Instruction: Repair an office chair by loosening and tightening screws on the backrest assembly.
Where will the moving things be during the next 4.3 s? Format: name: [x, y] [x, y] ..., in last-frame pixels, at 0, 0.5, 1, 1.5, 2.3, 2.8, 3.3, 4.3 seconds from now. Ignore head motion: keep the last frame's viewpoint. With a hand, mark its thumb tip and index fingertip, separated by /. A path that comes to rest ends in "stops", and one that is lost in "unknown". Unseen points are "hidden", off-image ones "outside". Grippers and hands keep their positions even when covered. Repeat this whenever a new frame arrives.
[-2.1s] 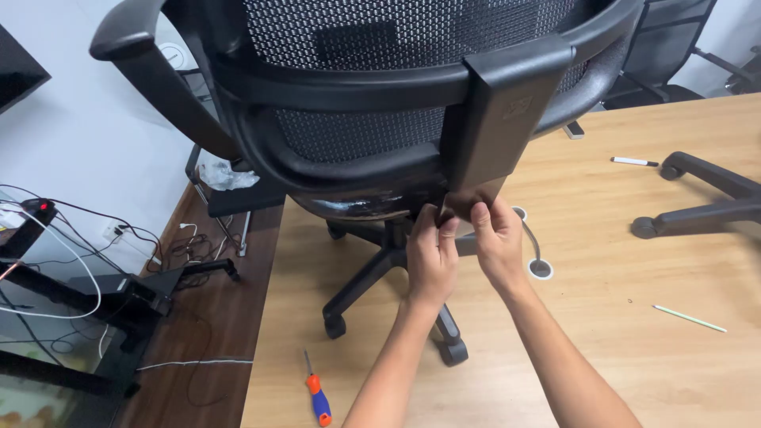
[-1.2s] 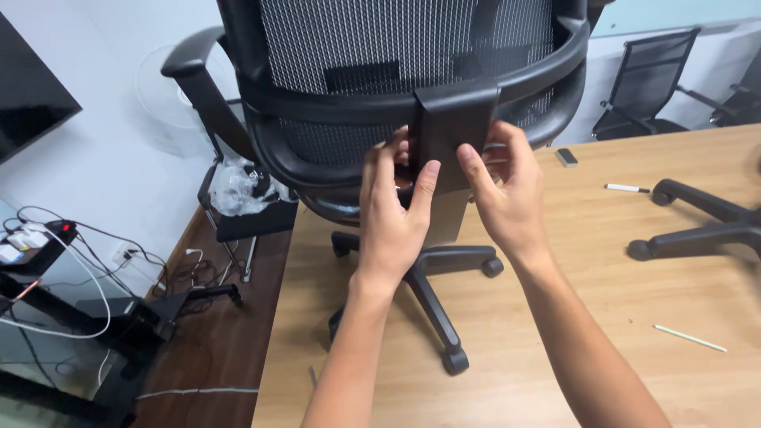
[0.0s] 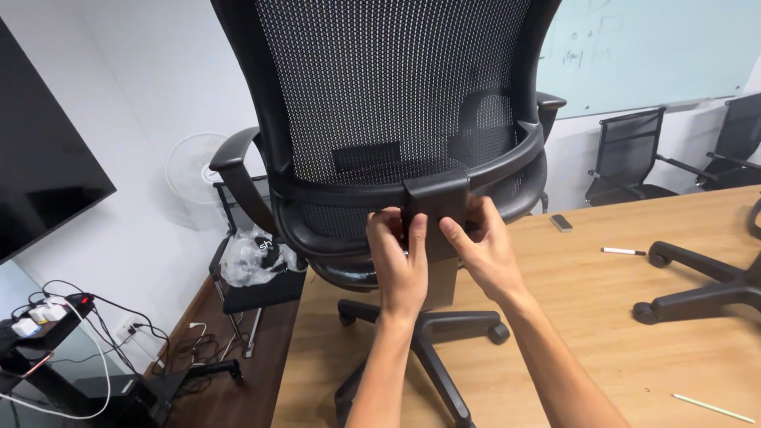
black mesh-back swivel office chair: [398, 202] [398, 202] [398, 202] [398, 202] [398, 202] [412, 211] [419, 211] [424, 214]
black rectangular plastic cover: [436, 216] [433, 221] [444, 296] outside outside stops
left hand: [422, 217]/[405, 218] [418, 222]/[408, 218] [433, 305]/[411, 282] outside [395, 405]/[395, 392] [424, 286]/[417, 277] [419, 292]/[415, 292] [389, 370]/[389, 364]
right hand: [445, 220]/[455, 202] [439, 235]/[458, 211] [460, 309]/[470, 271] outside [430, 376]/[429, 373] [445, 264]/[454, 257] [439, 289]/[434, 299] [448, 309]/[457, 298]

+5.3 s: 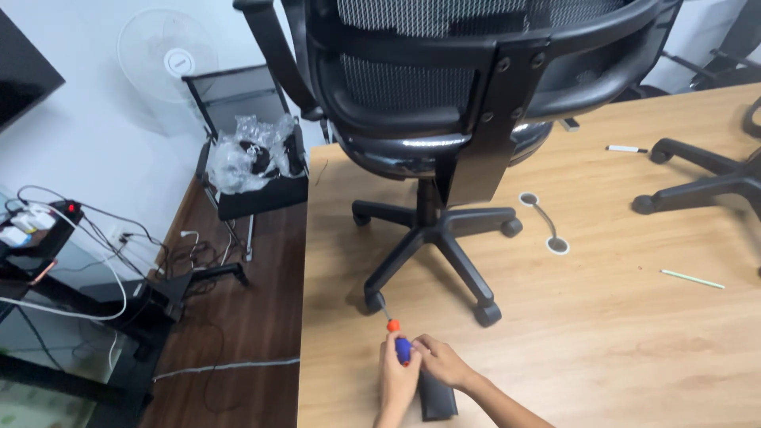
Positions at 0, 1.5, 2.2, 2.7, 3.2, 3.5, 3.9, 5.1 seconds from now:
black mesh-back swivel office chair: [446, 107] [446, 87] [450, 93] [451, 87] [457, 87] [455, 89] [449, 93] [444, 90]
orange and blue screwdriver: [396, 333] [542, 183] [530, 173] [521, 176] [536, 169] [541, 166] [551, 157] [564, 149]
left hand: [415, 349]/[401, 332] [485, 82]/[476, 90] [491, 81]/[480, 109] [487, 79]/[482, 95] [490, 83]/[489, 83] [487, 83]/[487, 83] stops
right hand: [414, 348]/[414, 348] [517, 202]/[520, 185] [513, 193]/[522, 172] [523, 190]/[530, 171] [531, 185]/[542, 161] [535, 181]/[549, 158] [540, 177]/[562, 147] [543, 177]/[565, 138]

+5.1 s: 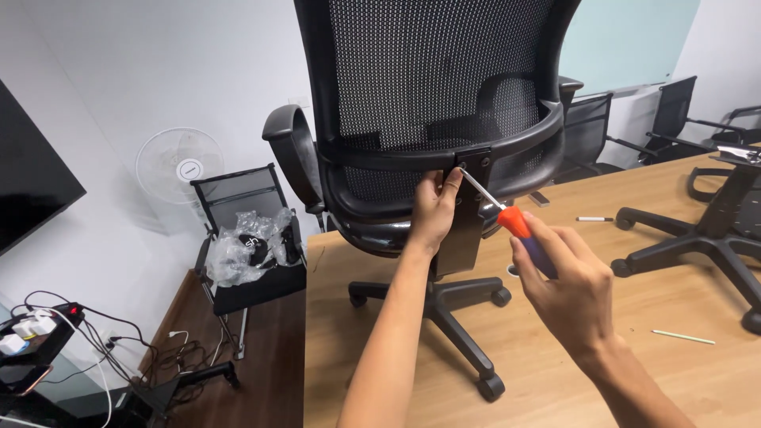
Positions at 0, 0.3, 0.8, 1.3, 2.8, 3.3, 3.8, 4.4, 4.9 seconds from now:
orange and blue screwdriver: [514, 221] [515, 218] [514, 217] [516, 217] [517, 201] [520, 209] [517, 201] [507, 202] [509, 196]
left hand: [458, 169]/[462, 166] [461, 169]/[466, 168] [461, 169]/[466, 167] [459, 169]/[462, 171] [457, 169]/[456, 183] [456, 168]/[454, 174] stops
right hand: [516, 242]/[528, 211] [514, 237]/[525, 207] [513, 235]/[524, 206] [518, 232]/[525, 206] [540, 227]/[525, 191] [524, 231]/[533, 211] [523, 212]/[528, 205] [516, 231]/[504, 201] [512, 225]/[537, 194]

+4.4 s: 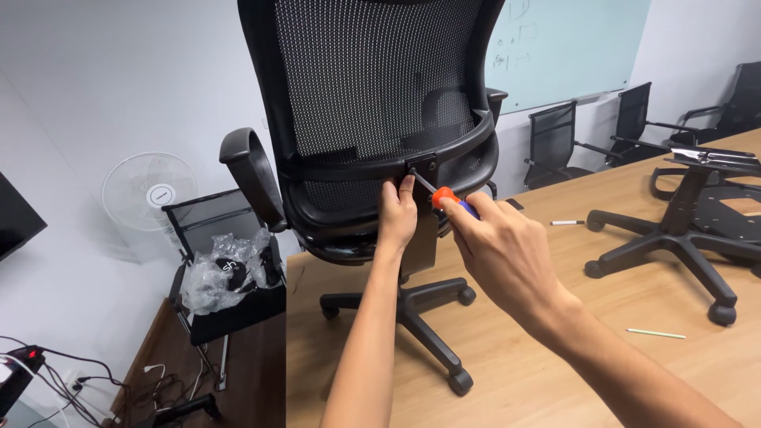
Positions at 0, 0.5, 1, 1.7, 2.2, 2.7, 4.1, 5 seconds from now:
left hand: [409, 175]/[412, 179] [410, 176]/[409, 177] [408, 177]/[408, 175] [409, 173]/[410, 172] [407, 173]/[409, 168] [408, 174]/[408, 173] [417, 180]/[402, 180] [418, 170]/[412, 160]
right hand: [455, 224]/[442, 198] [448, 218]/[466, 189] [441, 246]/[440, 203] [454, 227]/[445, 194] [454, 222]/[452, 198] [461, 205]/[485, 175] [456, 205]/[480, 163] [462, 204]/[487, 175]

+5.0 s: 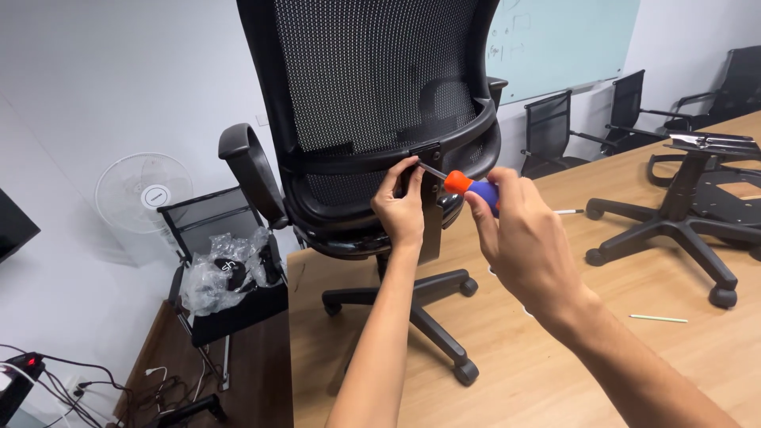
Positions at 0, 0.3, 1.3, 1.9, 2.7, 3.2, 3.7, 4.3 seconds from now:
right hand: [469, 199]/[493, 169] [472, 211]/[472, 180] [455, 223]/[455, 185] [475, 215]/[473, 187] [463, 219]/[479, 171] [474, 203]/[469, 181] [477, 198]/[490, 169] [484, 208]/[500, 181]

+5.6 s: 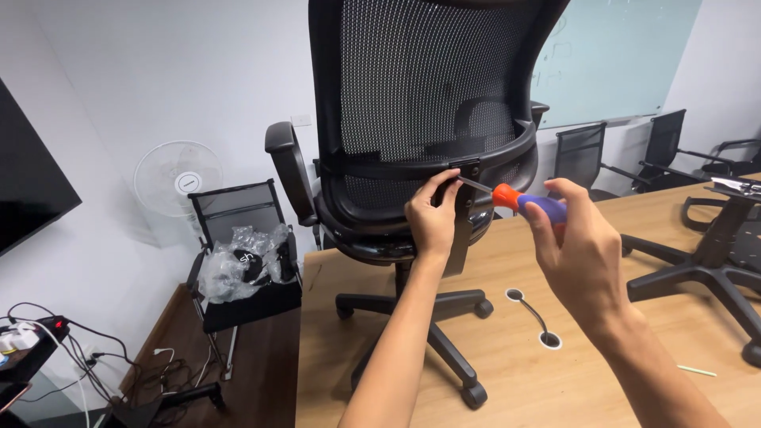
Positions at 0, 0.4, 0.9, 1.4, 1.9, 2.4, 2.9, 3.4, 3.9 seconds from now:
black mesh-back swivel office chair: [413, 178] [414, 175] [415, 176] [416, 175] [415, 174] [413, 173] [416, 173] [430, 181] [438, 181]
orange and blue screwdriver: [509, 197] [509, 195] [519, 193] [524, 193] [519, 189] [512, 191] [514, 190] [521, 183] [524, 184]
right hand: [528, 207]/[552, 181] [523, 222]/[533, 186] [541, 212]/[564, 186] [558, 196]/[569, 184] [533, 212]/[559, 170] [531, 215]/[541, 184] [539, 202]/[557, 182] [550, 196]/[564, 177] [542, 196]/[571, 168]

